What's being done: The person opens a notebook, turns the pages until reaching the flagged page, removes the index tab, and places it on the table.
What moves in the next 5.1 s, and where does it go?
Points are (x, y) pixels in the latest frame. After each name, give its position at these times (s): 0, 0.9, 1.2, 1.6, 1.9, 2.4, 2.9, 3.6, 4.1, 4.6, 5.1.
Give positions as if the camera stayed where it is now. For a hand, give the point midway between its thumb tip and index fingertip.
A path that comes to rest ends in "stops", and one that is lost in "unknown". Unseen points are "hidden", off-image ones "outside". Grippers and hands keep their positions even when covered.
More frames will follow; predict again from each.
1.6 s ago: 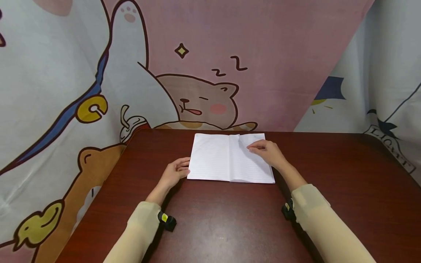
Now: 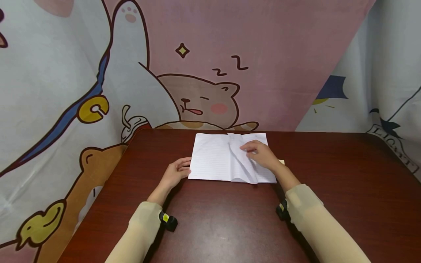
right hand: (249, 152) (243, 152) (241, 152) (238, 152) (235, 153) (230, 155) (230, 162) (231, 160) (235, 154) (240, 150) (245, 148)

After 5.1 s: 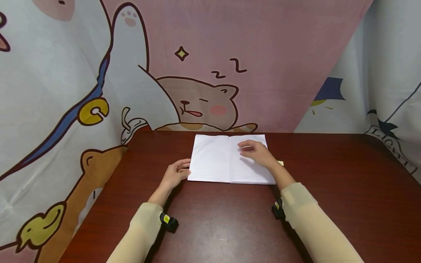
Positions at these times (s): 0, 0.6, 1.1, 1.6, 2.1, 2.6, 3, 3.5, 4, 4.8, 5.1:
right hand: (244, 150) (249, 147) (255, 145) (261, 142) (265, 140) (269, 140) (271, 141) (272, 145) stops

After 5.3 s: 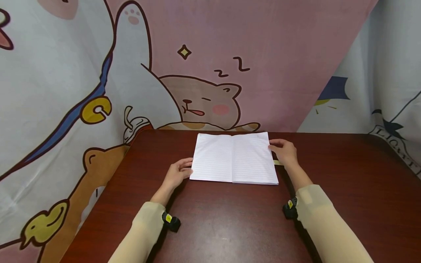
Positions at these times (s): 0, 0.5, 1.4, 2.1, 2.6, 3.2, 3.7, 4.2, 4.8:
right hand: (275, 144) (274, 143) (274, 144) (269, 143) (261, 146) (256, 151) (253, 152) (252, 152) (249, 153)

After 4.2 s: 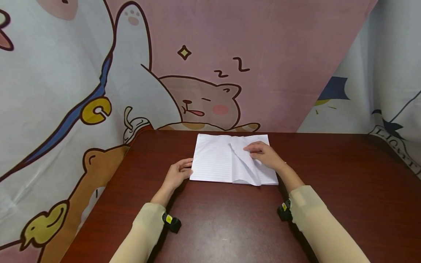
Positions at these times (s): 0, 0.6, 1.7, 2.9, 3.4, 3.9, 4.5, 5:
right hand: (253, 152) (249, 153) (245, 153) (241, 153) (238, 155) (236, 156) (233, 158) (233, 160)

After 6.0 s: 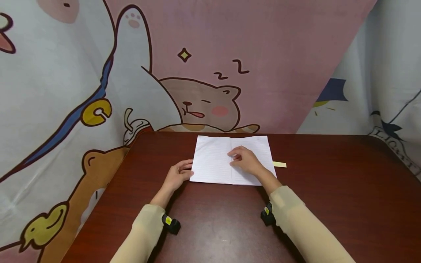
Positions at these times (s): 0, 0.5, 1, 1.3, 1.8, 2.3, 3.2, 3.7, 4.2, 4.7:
right hand: (234, 160) (245, 153) (256, 150) (263, 148) (273, 145) (273, 147) (273, 146) (274, 146) (275, 147) (270, 146)

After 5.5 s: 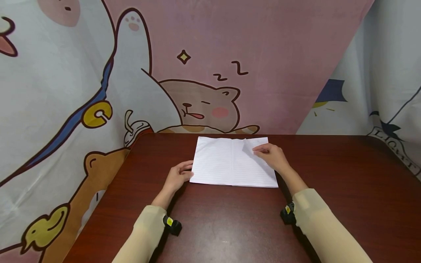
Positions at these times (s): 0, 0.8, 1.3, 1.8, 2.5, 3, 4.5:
right hand: (259, 151) (256, 154) (255, 154) (255, 155) (252, 156) (247, 156) (238, 157)

